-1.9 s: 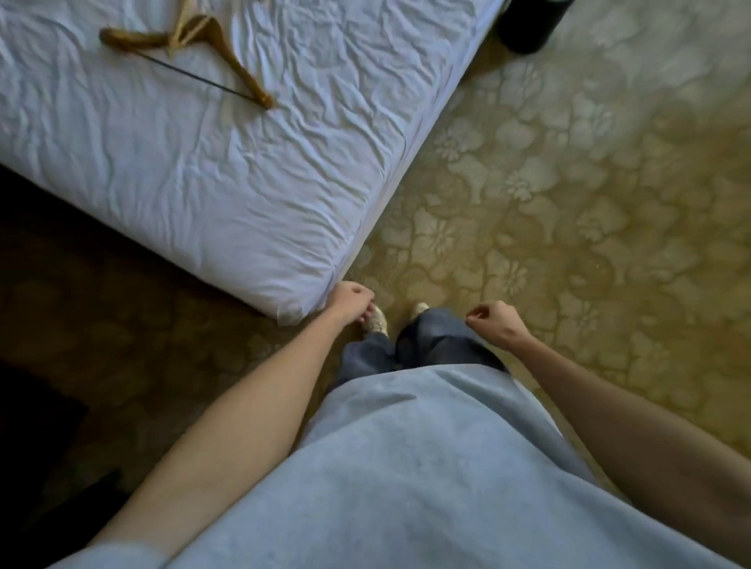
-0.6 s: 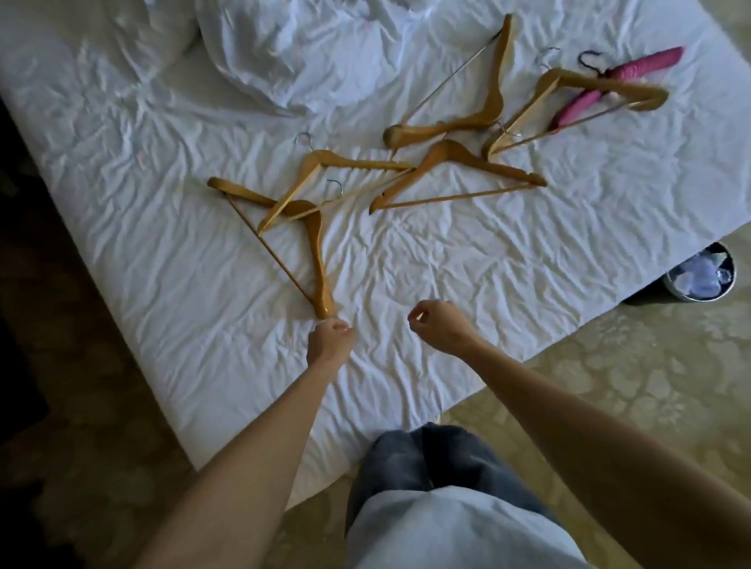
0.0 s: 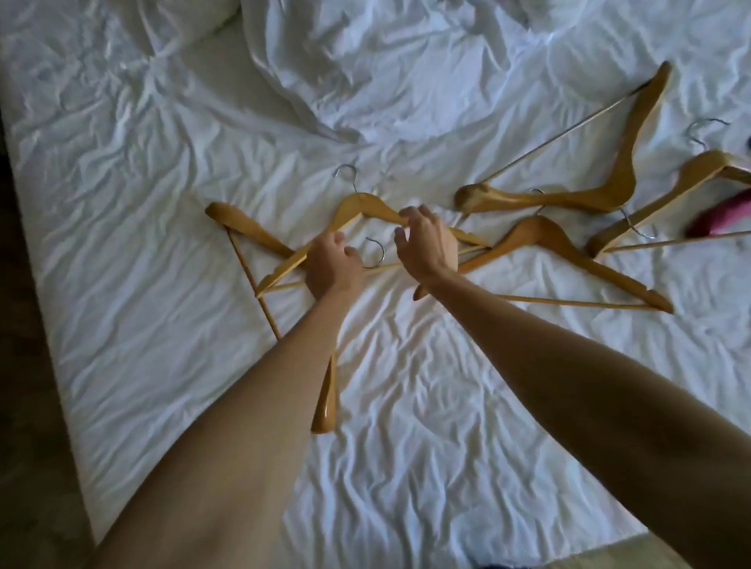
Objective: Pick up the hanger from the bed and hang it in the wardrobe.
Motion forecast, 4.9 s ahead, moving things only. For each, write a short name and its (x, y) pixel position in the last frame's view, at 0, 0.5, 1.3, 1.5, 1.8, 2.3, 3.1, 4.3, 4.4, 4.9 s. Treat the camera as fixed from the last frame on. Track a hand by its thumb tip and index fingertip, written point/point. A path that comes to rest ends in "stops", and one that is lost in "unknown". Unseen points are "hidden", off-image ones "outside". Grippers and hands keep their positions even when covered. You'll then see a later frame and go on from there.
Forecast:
wide-shouldered wooden hanger: (311, 277) (311, 277) (313, 275) (302, 282) (280, 317) hidden hidden hidden hidden hidden
slim light wooden hanger: (360, 208) (358, 207) (423, 241) (407, 246) (401, 273) outside hidden hidden hidden hidden
left hand: (345, 246)/(340, 237) (329, 232)/(326, 220) (336, 294)/(317, 294) (322, 283)/(311, 283) (309, 312)/(283, 305) unknown
right hand: (400, 228)/(401, 214) (380, 220)/(390, 207) (407, 242)/(411, 267) (390, 248)/(393, 275) (360, 297)/(358, 297) unknown

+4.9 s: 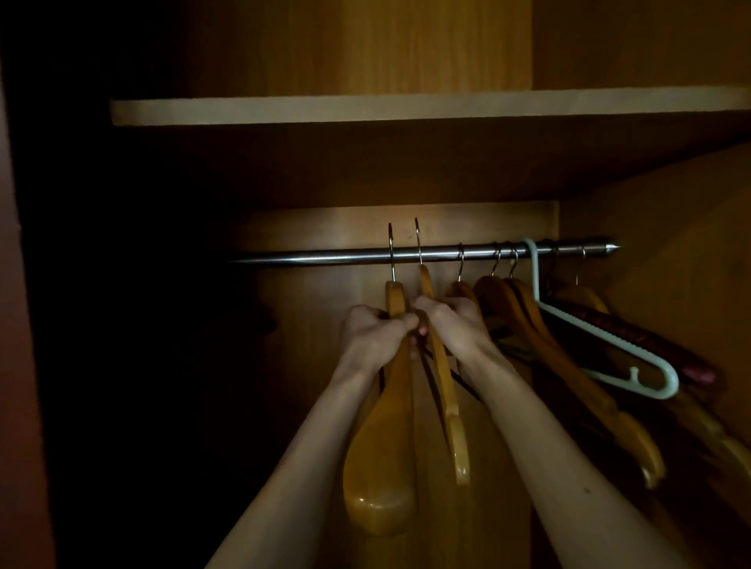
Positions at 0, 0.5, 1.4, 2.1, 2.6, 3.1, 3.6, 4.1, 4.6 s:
wide-shouldered wooden hanger: (397, 334) (428, 340) (464, 371) hidden hidden hidden hidden hidden hidden
slim light wooden hanger: (432, 323) (461, 335) (486, 368) hidden hidden hidden hidden hidden hidden
left hand: (414, 320)/(415, 333) (445, 323)/(446, 336) (427, 423)/(434, 427) outside unknown
right hand: (416, 301)/(415, 326) (445, 313)/(439, 332) (515, 424)/(521, 434) outside unknown

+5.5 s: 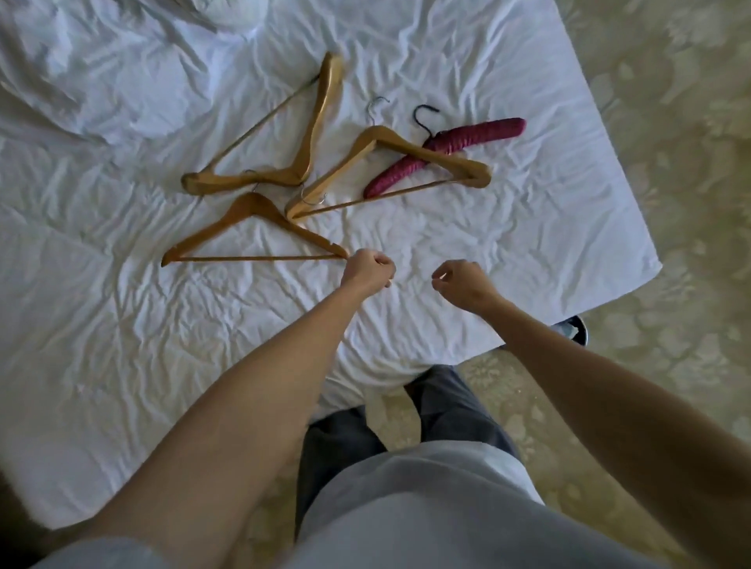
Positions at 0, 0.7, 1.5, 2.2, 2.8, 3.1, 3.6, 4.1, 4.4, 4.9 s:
wide-shouldered wooden hanger: (379, 141) (375, 149) (375, 182) (412, 225) (411, 201) (414, 200) (441, 198) (423, 203) (362, 196) (338, 171)
pink padded hanger: (439, 145) (439, 145) (442, 150) (427, 160) (423, 147) (423, 147) (423, 147) (423, 147) (423, 147) (418, 152)
wide-shouldered wooden hanger: (296, 172) (296, 172) (296, 172) (296, 172) (296, 172) (307, 186) (291, 184) (291, 177) stops
left hand: (390, 268)/(393, 272) (374, 146)/(349, 135) (371, 183)/(357, 169) (392, 222)/(391, 210) (401, 204)/(395, 196) (344, 173)/(326, 158) (316, 178)/(305, 164) (429, 201)/(414, 216) (368, 202)/(349, 219) (344, 159)/(340, 179)
right hand: (435, 282)/(434, 281) (431, 145)/(428, 138) (403, 142)/(413, 164) (406, 181)/(416, 187) (395, 193)/(410, 183) (398, 187)/(409, 185) (428, 178)/(437, 187) (415, 180)/(425, 186) (437, 123)/(435, 146) (390, 179)/(424, 163)

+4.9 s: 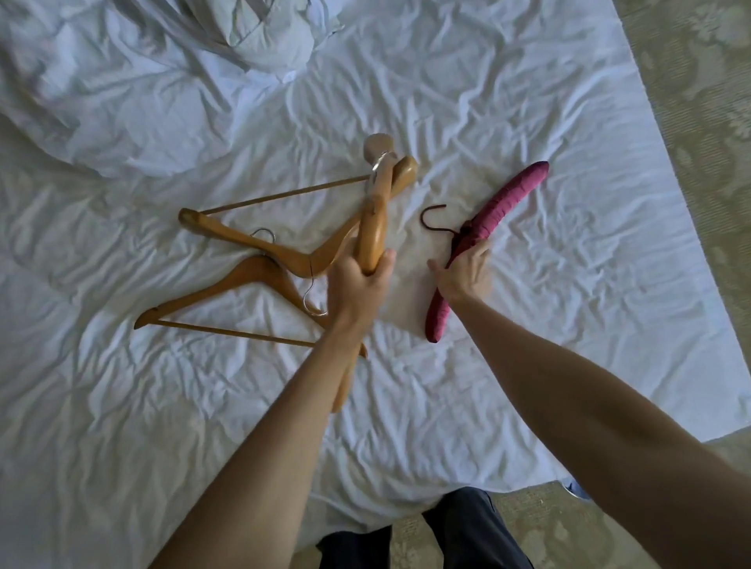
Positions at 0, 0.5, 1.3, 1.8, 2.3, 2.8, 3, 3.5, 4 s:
wide-shouldered wooden hanger: (371, 244) (392, 259) hidden hidden hidden hidden hidden hidden hidden
pink padded hanger: (473, 237) (486, 264) hidden hidden hidden hidden hidden hidden hidden
left hand: (389, 249)/(378, 272) (415, 266)/(397, 247) unknown
right hand: (433, 262)/(476, 248) (468, 280)/(474, 280) unknown

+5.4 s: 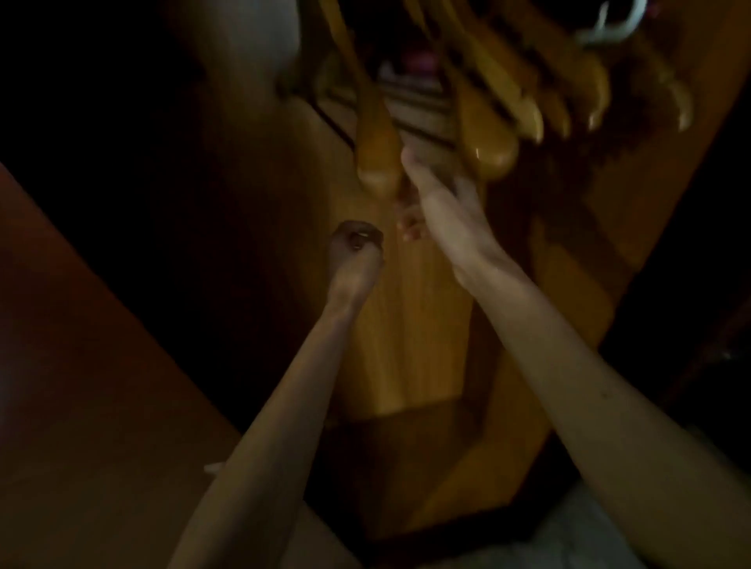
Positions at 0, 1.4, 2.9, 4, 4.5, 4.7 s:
left hand: (366, 245)/(378, 237) outside unknown
right hand: (403, 157)/(401, 183) outside unknown

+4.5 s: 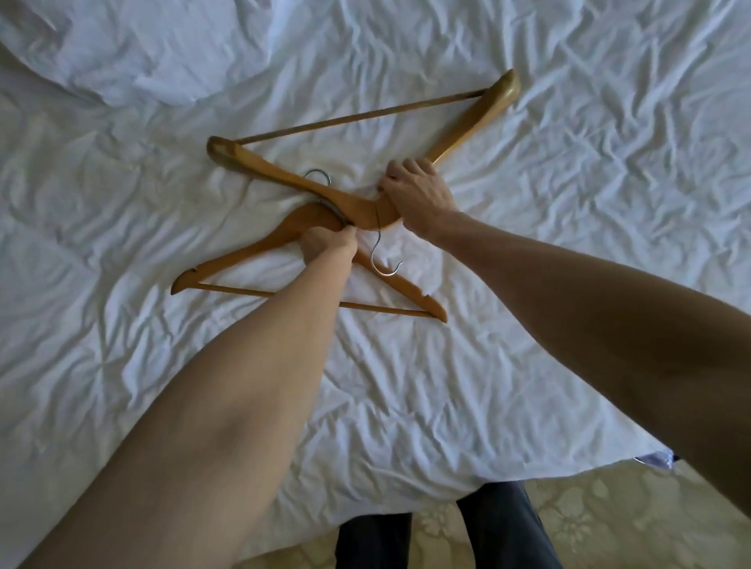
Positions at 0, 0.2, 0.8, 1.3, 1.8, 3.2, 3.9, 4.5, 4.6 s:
slim darker wooden hanger: (316, 221) (308, 221) (258, 279) (284, 303) (258, 260) (353, 316) hidden hidden hidden
wide-shouldered wooden hanger: (375, 210) (368, 198) (574, 176) (578, 134) (560, 119) (415, 290) hidden hidden hidden
left hand: (356, 221)/(331, 240) (355, 225)/(335, 241) (290, 309)/(265, 304) (270, 328)/(273, 304) (275, 281)/(275, 271) (411, 318)/(367, 287) unknown
right hand: (406, 215)/(386, 184) (406, 192)/(384, 182) (567, 209)/(587, 155) (566, 183)/(582, 138) (568, 171)/(571, 127) (407, 313)/(400, 244) unknown

